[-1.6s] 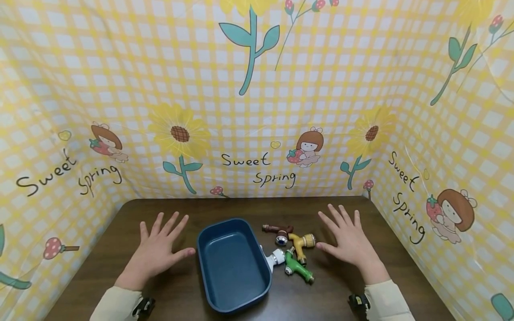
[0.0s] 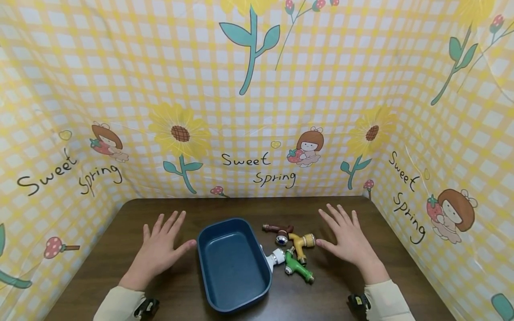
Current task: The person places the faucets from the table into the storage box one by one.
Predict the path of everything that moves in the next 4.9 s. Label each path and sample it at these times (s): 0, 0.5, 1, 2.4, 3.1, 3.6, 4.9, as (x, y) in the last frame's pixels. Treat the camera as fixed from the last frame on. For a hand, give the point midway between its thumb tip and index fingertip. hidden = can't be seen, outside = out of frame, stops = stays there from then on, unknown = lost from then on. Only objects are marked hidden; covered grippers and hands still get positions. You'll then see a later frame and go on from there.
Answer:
left hand: (182, 224) (183, 223) (187, 224) (194, 228) (196, 230) stops
right hand: (308, 225) (308, 224) (308, 223) (306, 227) (302, 232) (301, 232) (298, 238)

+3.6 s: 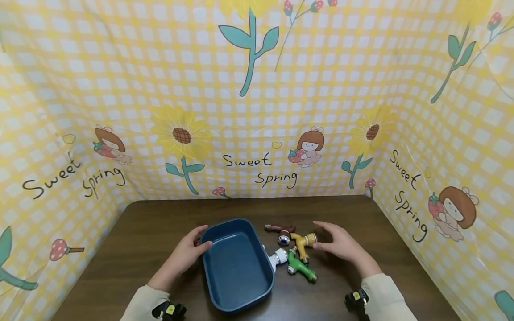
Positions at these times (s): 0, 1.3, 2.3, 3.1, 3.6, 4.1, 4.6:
yellow faucet: (302, 243) (302, 244) (303, 236) (302, 232) (297, 225) (288, 221) (281, 218)
right hand: (303, 232) (300, 238) (303, 232) (302, 228) (297, 223) (288, 217) (282, 215)

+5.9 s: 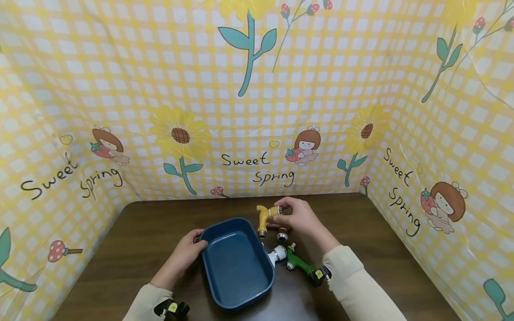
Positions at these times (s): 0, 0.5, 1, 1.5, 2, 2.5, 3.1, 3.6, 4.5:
yellow faucet: (265, 215) (258, 216) (252, 218) (246, 221) (241, 225) (236, 228) (229, 232) (225, 235) (222, 240)
right hand: (265, 211) (258, 212) (252, 213) (246, 215) (241, 219) (235, 220) (227, 225) (224, 228) (219, 233)

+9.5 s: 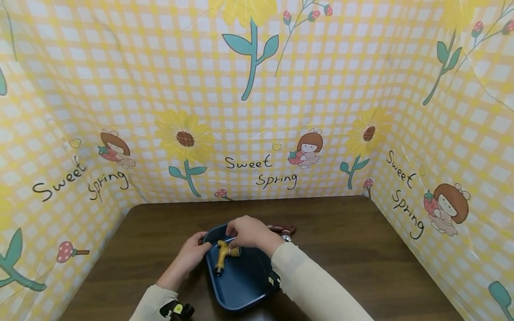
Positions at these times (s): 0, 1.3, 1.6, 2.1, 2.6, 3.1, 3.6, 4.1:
right hand: (221, 239) (241, 226) (247, 224) (255, 225) (261, 227) (267, 231) (271, 235) (275, 238)

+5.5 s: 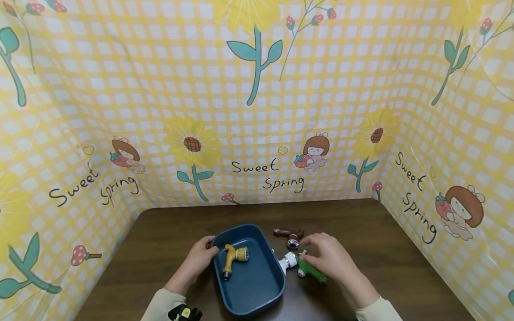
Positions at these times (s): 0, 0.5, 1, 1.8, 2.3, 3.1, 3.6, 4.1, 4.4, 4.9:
right hand: (291, 250) (294, 253) (297, 256) (302, 264) (304, 267) (305, 270) (305, 273) (307, 278) (307, 279) (308, 274)

